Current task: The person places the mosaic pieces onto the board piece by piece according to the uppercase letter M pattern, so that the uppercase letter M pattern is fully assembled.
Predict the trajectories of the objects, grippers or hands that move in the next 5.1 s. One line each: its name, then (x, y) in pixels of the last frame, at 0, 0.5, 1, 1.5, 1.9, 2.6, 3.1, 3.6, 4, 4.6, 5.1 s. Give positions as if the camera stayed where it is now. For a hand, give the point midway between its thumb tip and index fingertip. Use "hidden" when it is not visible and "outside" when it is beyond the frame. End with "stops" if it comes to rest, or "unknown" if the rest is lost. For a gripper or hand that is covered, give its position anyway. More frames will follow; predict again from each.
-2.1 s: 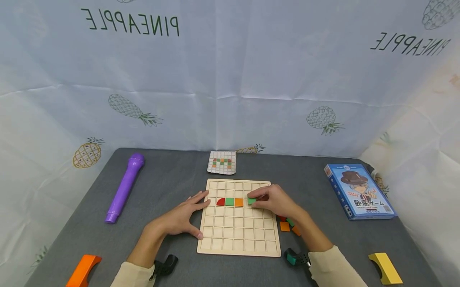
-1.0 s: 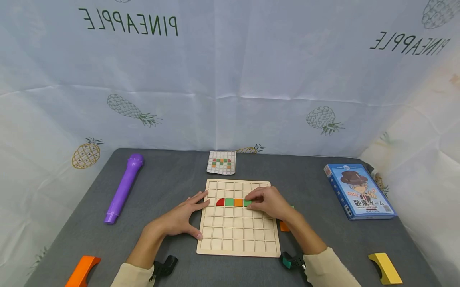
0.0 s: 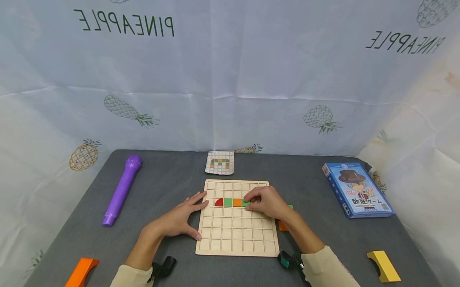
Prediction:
right hand: (244, 208) (244, 208) (252, 204) (273, 204) (281, 211) (282, 220) (280, 220) (279, 218) (280, 217) (282, 218) (283, 214)

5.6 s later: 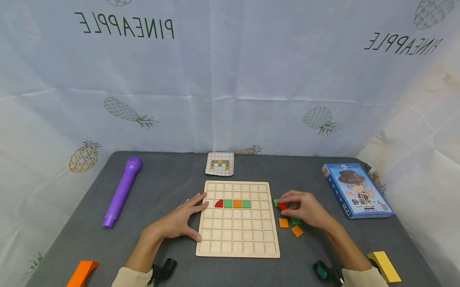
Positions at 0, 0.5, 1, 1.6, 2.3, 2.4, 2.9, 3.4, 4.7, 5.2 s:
red quarter-circle tile: (282, 206) (276, 201) (271, 199) (268, 199) (265, 198) (264, 198) (260, 201) (255, 204) stops
right hand: (280, 210) (275, 205) (268, 203) (263, 203) (260, 202) (259, 202) (257, 205) (257, 207) stops

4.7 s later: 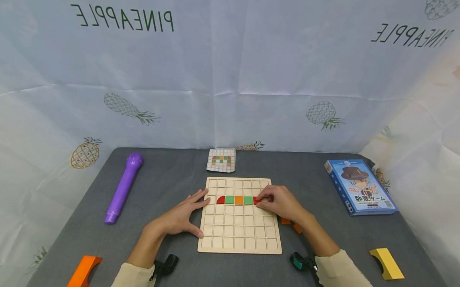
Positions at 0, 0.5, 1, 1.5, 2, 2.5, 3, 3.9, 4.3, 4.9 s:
green square tile: (281, 199) (281, 199) (281, 199) (281, 199) (281, 199) (281, 199) (283, 202) (283, 200) (285, 195) (271, 194)
right hand: (256, 206) (256, 206) (260, 201) (272, 200) (283, 199) (283, 201) (283, 203) (283, 203) (284, 199) (273, 199)

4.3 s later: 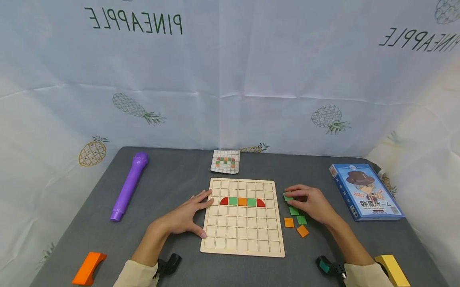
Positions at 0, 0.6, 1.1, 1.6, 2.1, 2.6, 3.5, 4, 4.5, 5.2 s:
green square tile: (288, 198) (274, 196) (259, 198) (239, 204) (227, 208) (225, 210) stops
right hand: (287, 201) (276, 201) (259, 203) (239, 210) (226, 214) (223, 216) (221, 215) (221, 216) (222, 216) (236, 209)

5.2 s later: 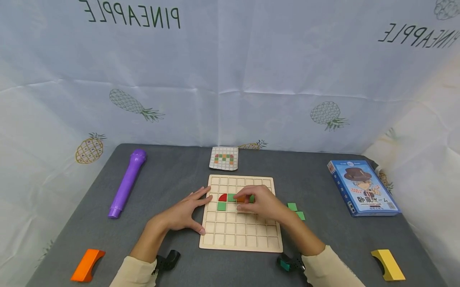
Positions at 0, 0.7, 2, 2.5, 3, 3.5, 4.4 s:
orange square tile: (288, 218) (288, 218) (287, 218) (288, 219) (288, 216) (278, 209) (248, 209)
right hand: (235, 206) (274, 203) (289, 227) (288, 226) (288, 222) (279, 215) (248, 215)

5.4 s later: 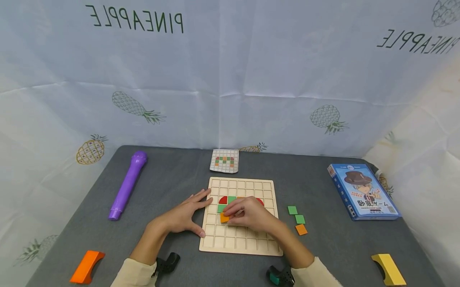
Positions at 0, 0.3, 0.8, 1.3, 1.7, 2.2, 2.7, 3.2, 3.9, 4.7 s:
right hand: (224, 223) (221, 224) (219, 224) (219, 225) (220, 226) (220, 223) (236, 214) (273, 207) (299, 206) (294, 214)

